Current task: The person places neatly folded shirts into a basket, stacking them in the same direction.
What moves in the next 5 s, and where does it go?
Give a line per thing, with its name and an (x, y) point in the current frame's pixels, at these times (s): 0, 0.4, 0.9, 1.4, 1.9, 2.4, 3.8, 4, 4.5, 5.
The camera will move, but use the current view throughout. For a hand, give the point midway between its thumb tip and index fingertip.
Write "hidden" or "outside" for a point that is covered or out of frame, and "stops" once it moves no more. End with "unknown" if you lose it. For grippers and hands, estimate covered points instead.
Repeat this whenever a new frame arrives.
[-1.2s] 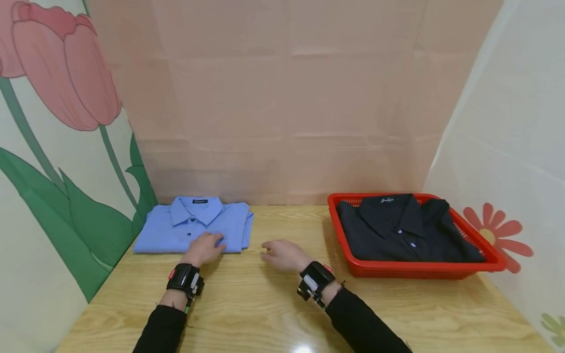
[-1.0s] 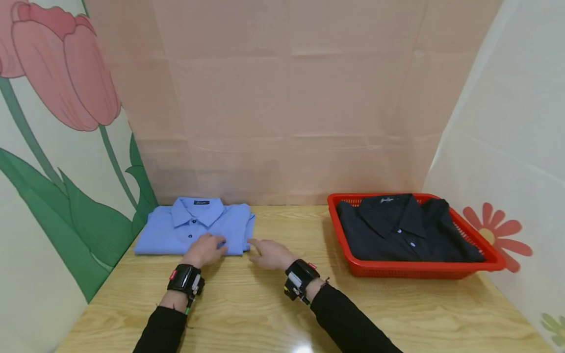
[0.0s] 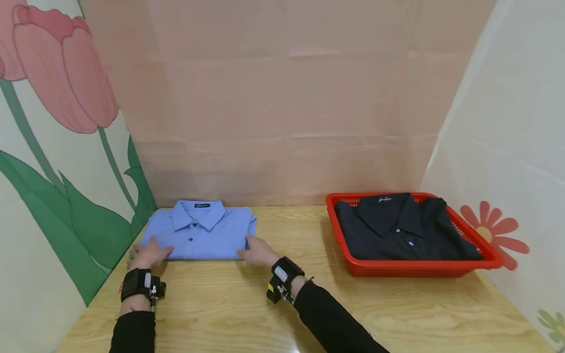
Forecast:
folded light blue collared shirt: (197, 232) (203, 235) (209, 239) (211, 242) (214, 245) (215, 244) (245, 226) (249, 224) (263, 222) (276, 218)
left hand: (177, 241) (176, 242) (179, 239) (185, 243) (188, 243) (198, 240) (226, 221) (230, 220) (244, 217) (256, 217)
right hand: (257, 243) (259, 237) (266, 238) (263, 237) (269, 238) (263, 238) (291, 223) (296, 222) (311, 218) (327, 212)

